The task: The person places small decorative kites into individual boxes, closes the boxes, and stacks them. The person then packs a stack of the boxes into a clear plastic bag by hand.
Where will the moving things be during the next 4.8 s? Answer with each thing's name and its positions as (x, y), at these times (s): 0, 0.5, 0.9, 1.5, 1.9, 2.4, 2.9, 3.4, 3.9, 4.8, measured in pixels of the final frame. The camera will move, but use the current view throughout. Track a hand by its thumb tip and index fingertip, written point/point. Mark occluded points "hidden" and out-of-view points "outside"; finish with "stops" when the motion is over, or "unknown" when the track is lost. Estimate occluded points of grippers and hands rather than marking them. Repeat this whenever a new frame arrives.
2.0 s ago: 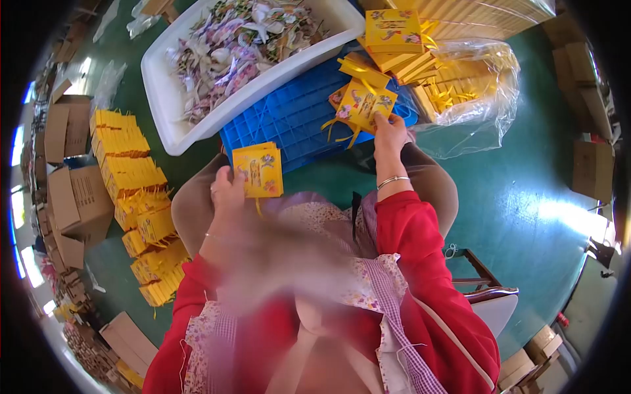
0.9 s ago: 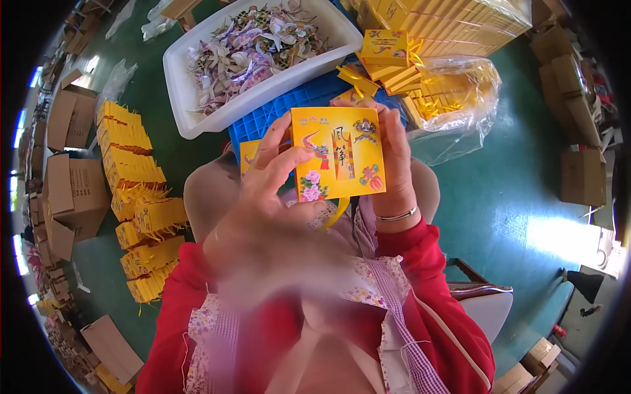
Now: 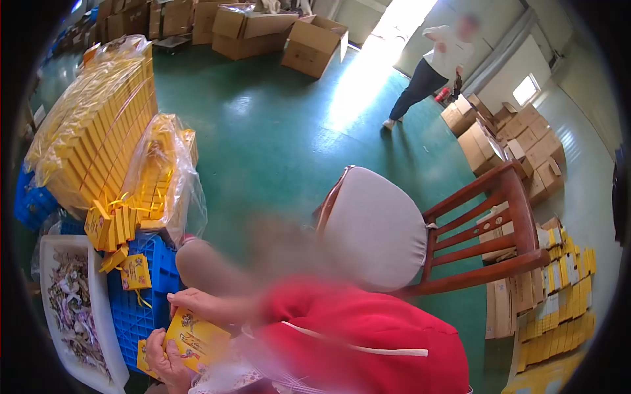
yellow gift box with ribbon: (197, 341) (198, 336) (204, 340) (207, 345) (169, 347) (138, 311) (133, 300) (113, 297) (116, 314) (138, 334)
small purple and pink kite: hidden hidden hidden hidden hidden hidden (87, 326) (107, 331) (126, 330) (153, 348)
left hand: (168, 344)/(163, 336) (197, 358)/(167, 331) (206, 370)/(179, 342) (207, 375)/(183, 355) (129, 371)/(140, 357) (97, 351)/(98, 352) (91, 332)/(92, 335) (108, 340)/(113, 344) (130, 338)/(142, 337) (140, 375)/(133, 368)
right hand: (165, 296)/(175, 315) (170, 293)/(178, 305) (179, 298)/(189, 313) (186, 301)/(196, 324) (181, 347)/(177, 347) (124, 290)/(127, 299) (122, 280)/(122, 287) (108, 276)/(107, 284) (111, 295)/(111, 301) (123, 301)/(117, 316)

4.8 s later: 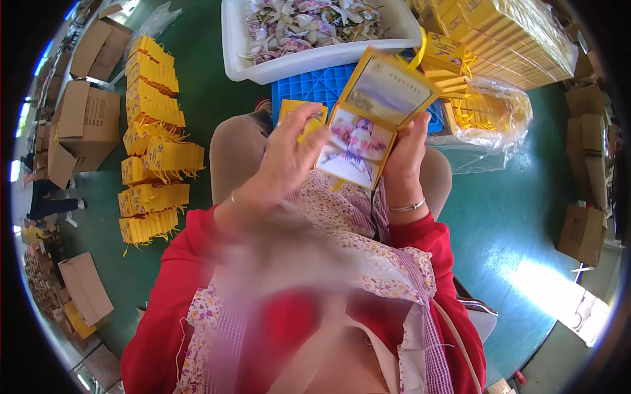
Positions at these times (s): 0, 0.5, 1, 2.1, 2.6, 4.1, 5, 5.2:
yellow gift box with ribbon: (369, 120) (322, 146) (302, 122) (294, 108) stops
yellow gift box with ribbon: (403, 99) (403, 99) (403, 99) (403, 99) (401, 100) (366, 131) (404, 73) (400, 73)
small green and black kite: hidden hidden hidden hidden hidden hidden (309, 17) (299, 7)
left hand: (323, 127)/(320, 110) (305, 135)/(312, 130) (292, 109)/(283, 107) (401, 112)/(398, 86) (395, 111)/(396, 94) (388, 100)/(368, 94) (303, 14)/(300, 14) (294, 6)/(288, 7)
right hand: (423, 110)/(390, 92) (350, 125)/(348, 121) (318, 127)/(323, 122) (433, 98)/(433, 97) (407, 99)/(405, 89) (383, 107)/(378, 96) (430, 60)/(413, 57) (427, 62)/(413, 58)

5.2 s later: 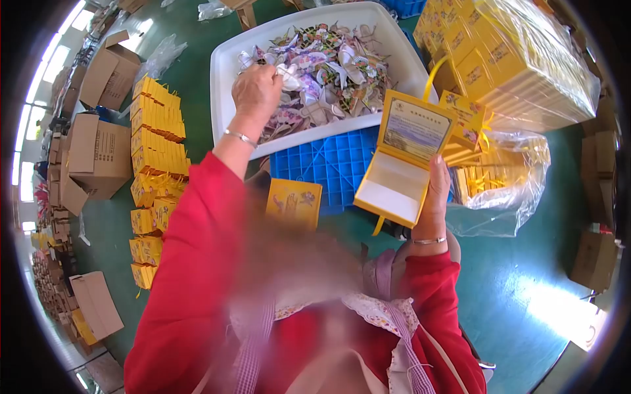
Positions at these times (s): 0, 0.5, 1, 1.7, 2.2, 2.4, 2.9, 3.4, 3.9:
yellow gift box with ribbon: (404, 163) (405, 203) (397, 268) (362, 300) (362, 314) (363, 313) (367, 307) (375, 298) (371, 272)
small green and black kite: (286, 77) (402, 215) (399, 310) (381, 323) (383, 331) (383, 332) (372, 341) (381, 351) (363, 285)
left hand: (279, 76)/(272, 78) (390, 246)/(395, 249) (366, 319)/(381, 315) (362, 314)/(380, 307) (374, 323)/(392, 314) (379, 320)/(385, 315) (376, 325)/(379, 330) (361, 348)/(376, 354) (311, 336)/(304, 325)
right hand: (435, 154)/(420, 145) (441, 197)/(429, 193) (447, 248)/(426, 238) (413, 268)/(392, 261) (421, 285)/(395, 271) (418, 282)/(395, 269) (423, 279)/(400, 262) (431, 275)/(401, 254) (429, 259)/(397, 223)

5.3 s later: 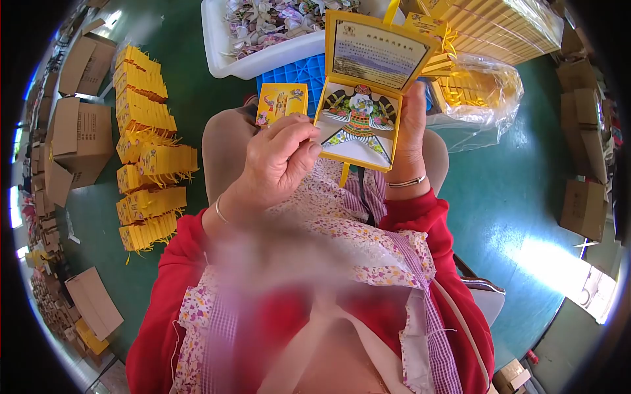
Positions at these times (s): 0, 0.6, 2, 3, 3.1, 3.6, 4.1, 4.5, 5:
yellow gift box with ribbon: (367, 94) (324, 124) hidden (325, 55) hidden hidden hidden hidden hidden
yellow gift box with ribbon: (430, 33) (430, 33) (430, 33) (399, 42) (398, 71) (333, 104) (375, 58) (373, 50) (371, 55)
small purple and pink kite: hidden hidden hidden hidden hidden hidden hidden (299, 6) (270, 1)
left hand: (318, 146)/(315, 130) (301, 132)/(307, 124) (406, 51)/(400, 34) (382, 70)/(375, 25) (375, 100)/(375, 53) (290, 75)/(313, 64) (289, 12)/(283, 12) outside outside
right hand: (422, 81)/(382, 62) (356, 109)/(357, 96) (440, 66)/(436, 67) (450, 67)/(423, 53) (455, 72)/(419, 56) (379, 113)/(372, 82) (394, 49)/(383, 46) (392, 42)/(384, 38) (393, 48)/(383, 45)

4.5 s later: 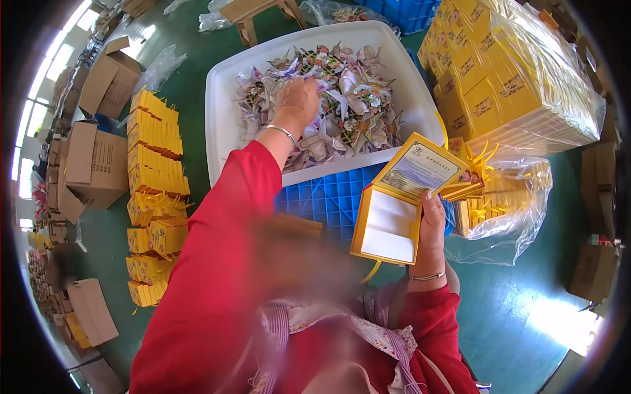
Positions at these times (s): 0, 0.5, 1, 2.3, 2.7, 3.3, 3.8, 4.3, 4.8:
yellow gift box with ribbon: (399, 202) (394, 211) (372, 296) (365, 335) (366, 334) (368, 328) (292, 293) (285, 251) (284, 249)
small purple and pink kite: (317, 103) (278, 111) (370, 367) (352, 385) (351, 384) (353, 354) hidden hidden hidden
left hand: (316, 92)/(309, 88) (258, 97)/(255, 91) (345, 355)/(355, 364) (328, 390)/outside (326, 388)/outside outside/(301, 386) (265, 300)/(270, 277) (266, 255)/(260, 238) (436, 186)/(425, 166)
right hand: (424, 191)/(416, 181) (423, 205)/(412, 196) (409, 288)/(383, 286) (409, 345)/(386, 333) (410, 343)/(388, 332) (429, 337)/(393, 319) (335, 288)/(336, 272) (312, 268)/(316, 254) (481, 190)/(481, 192)

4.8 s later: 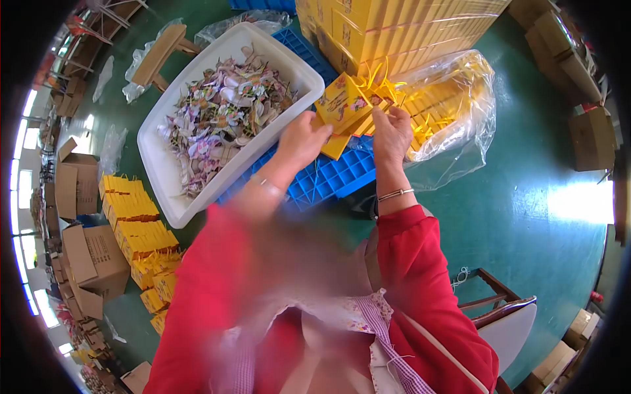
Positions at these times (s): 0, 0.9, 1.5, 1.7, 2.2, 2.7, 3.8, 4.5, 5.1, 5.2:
yellow gift box with ribbon: (343, 102) (339, 193) (311, 260) (321, 168) (320, 137) (315, 146) (301, 167) (297, 164) (294, 188) (290, 206)
small purple and pink kite: hidden hidden hidden hidden (201, 141) (174, 158) (295, 194) (286, 192) (290, 222) (286, 240)
left hand: (328, 128)/(314, 117) (320, 250)/(300, 191) (252, 260)/(252, 234) (189, 167)/(190, 167) (198, 142)/(200, 150) (163, 154)/(162, 153) (322, 255)/(316, 225) (313, 252)/(311, 225) (274, 276)/(257, 252) (244, 275)/(232, 246)
right hand: (376, 107)/(384, 109) (376, 236)/(398, 199) (312, 233)/(299, 221) (327, 148)/(314, 148) (330, 117)/(321, 117) (328, 121)/(315, 127) (324, 137)/(306, 144) (319, 136)/(299, 142) (317, 164)/(292, 169) (314, 174)/(285, 182)

